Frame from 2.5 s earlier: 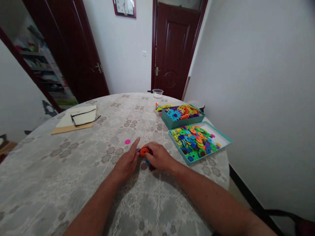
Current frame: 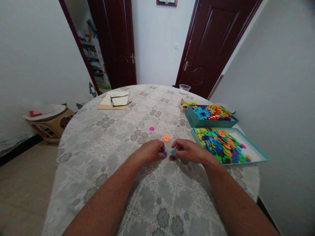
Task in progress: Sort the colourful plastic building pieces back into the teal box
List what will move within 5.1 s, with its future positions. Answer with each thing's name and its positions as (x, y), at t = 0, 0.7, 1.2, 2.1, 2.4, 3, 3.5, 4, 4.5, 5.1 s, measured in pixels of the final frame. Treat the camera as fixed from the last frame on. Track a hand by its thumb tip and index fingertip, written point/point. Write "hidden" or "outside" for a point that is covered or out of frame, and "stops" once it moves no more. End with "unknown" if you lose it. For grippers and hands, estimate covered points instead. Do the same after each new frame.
orange flower disc: (166, 138) (166, 138) (166, 138) (166, 138) (166, 140) (173, 141) (171, 137) (179, 134) hidden hidden
small pink disc: (152, 128) (152, 128) (152, 128) (152, 128) (151, 129) (151, 128) (163, 136) hidden hidden hidden
dark blue disc: (164, 153) (165, 148) (170, 145) hidden hidden hidden hidden hidden hidden hidden
light blue disc: (174, 151) (172, 149) (174, 144) hidden hidden hidden hidden hidden hidden hidden
left hand: (162, 156)/(163, 153) (164, 150)/(162, 149) (168, 152)/(168, 149) (150, 135)/(151, 125) (151, 130)/(150, 127) (150, 130)/(149, 128) (163, 138)/(165, 136) (169, 141)/(167, 138) (167, 142)/(167, 142) (166, 142)/(167, 142)
right hand: (175, 154)/(171, 149) (171, 153)/(172, 152) (173, 147)/(172, 147) (166, 142)/(164, 132) (167, 141)/(165, 140) (172, 143)/(174, 141) (169, 139)/(167, 133) (175, 136)/(176, 137) (214, 130)/(213, 129) (201, 122)/(200, 120)

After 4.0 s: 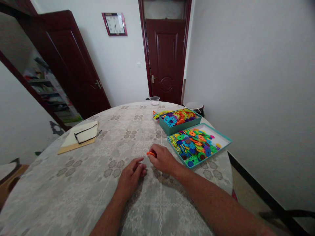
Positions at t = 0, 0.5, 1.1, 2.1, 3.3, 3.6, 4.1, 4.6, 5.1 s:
clear plastic tray: (159, 117) (159, 117) (159, 117) (159, 119) (140, 137) (143, 145) (148, 142) (145, 142) (141, 147)
small heap of colourful building pieces: (159, 115) (159, 115) (159, 115) (159, 116) (138, 135) (139, 144) (140, 145) (132, 154) (125, 169)
left hand: (144, 164)/(145, 160) (144, 166)/(145, 163) (142, 166)/(145, 164) (136, 165)/(140, 163) (123, 162)/(116, 152) (130, 165)/(131, 159) (143, 171)/(146, 168) (134, 163)/(130, 157) (125, 161)/(120, 154)
right hand: (149, 155)/(151, 156) (184, 135)/(183, 134) (172, 131)/(172, 129) (151, 133)/(152, 126) (134, 152)/(137, 150) (146, 161)/(148, 159) (149, 155)/(150, 152) (145, 162)/(142, 160) (145, 173)/(138, 174)

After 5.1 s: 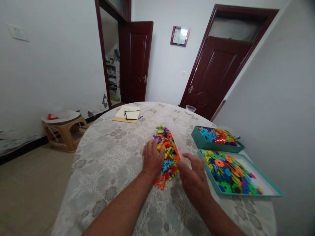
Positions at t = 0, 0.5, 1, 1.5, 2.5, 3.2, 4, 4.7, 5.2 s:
clear plastic tray: (179, 144) (179, 141) (178, 143) (196, 140) (189, 139) (183, 129) (190, 123) hidden hidden
small heap of colourful building pieces: (166, 155) (167, 155) (168, 156) (168, 156) (168, 156) (168, 156) (168, 156) (166, 160) (163, 162)
left hand: (162, 148)/(160, 141) (165, 156)/(165, 148) (159, 153)/(159, 147) (161, 153)/(162, 144) (160, 154)/(162, 149) (160, 154)/(162, 149) (159, 153)/(162, 148) (153, 151)/(154, 146) (152, 148)/(153, 144)
right hand: (184, 167)/(177, 164) (183, 162)/(177, 159) (183, 168)/(175, 166) (197, 153)/(193, 150) (192, 151)/(191, 146) (179, 132)/(182, 133) (181, 124)/(181, 125) (166, 141)/(165, 138) (164, 138)/(165, 136)

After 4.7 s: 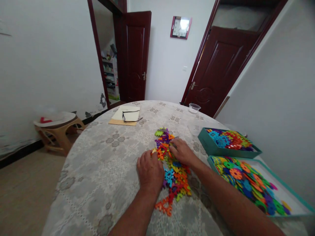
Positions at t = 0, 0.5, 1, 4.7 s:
teal box: (229, 144) (229, 144) (229, 144) (171, 170)
left hand: (157, 161)/(157, 154) (156, 158)/(156, 152) (159, 158)/(159, 152) (139, 145)/(142, 143)
right hand: (170, 146)/(170, 142) (168, 143)/(170, 140) (179, 168)/(176, 154) (215, 147)/(214, 159)

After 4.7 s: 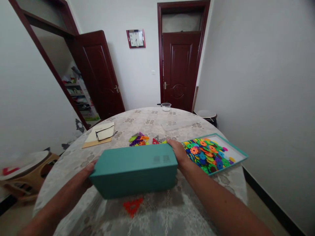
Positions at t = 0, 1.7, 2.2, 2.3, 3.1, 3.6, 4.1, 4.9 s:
teal box: (134, 170) (145, 150) (147, 150) (148, 149) (156, 138) (156, 132) (162, 128) (163, 130)
large heap of colourful gear pieces: (125, 191) (125, 191) (125, 191) (125, 191) (125, 191) (128, 177) (130, 168) (133, 162)
left hand: (93, 161)/(105, 158) (115, 161)/(117, 155) (114, 161)/(116, 155) unknown
right hand: (165, 139)/(167, 148) (167, 138)/(166, 138) (169, 138)/(166, 141) (166, 140)/(165, 143) (177, 139)/(173, 136) (178, 138)/(173, 135) (183, 137)/(178, 133) (182, 138)/(178, 134)

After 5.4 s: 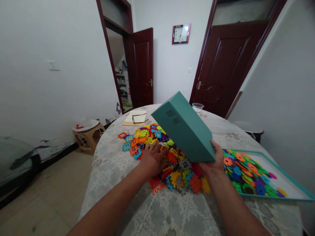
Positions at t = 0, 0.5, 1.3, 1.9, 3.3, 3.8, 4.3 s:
teal box: (184, 128) (185, 124) (198, 121) (206, 119) (150, 154) (169, 160) (194, 146)
large heap of colourful gear pieces: (162, 155) (164, 157) (168, 153) (173, 155) (184, 175) stops
left hand: (167, 164)/(169, 151) (158, 175)/(163, 165) (191, 161)/(192, 149) (178, 145)/(174, 139) unknown
right hand: (210, 142)/(204, 137) (216, 141)/(209, 134) (229, 140)/(220, 133) (239, 140)/(230, 132) (199, 155)/(208, 129) (207, 186)/(205, 165) (222, 165)/(218, 164)

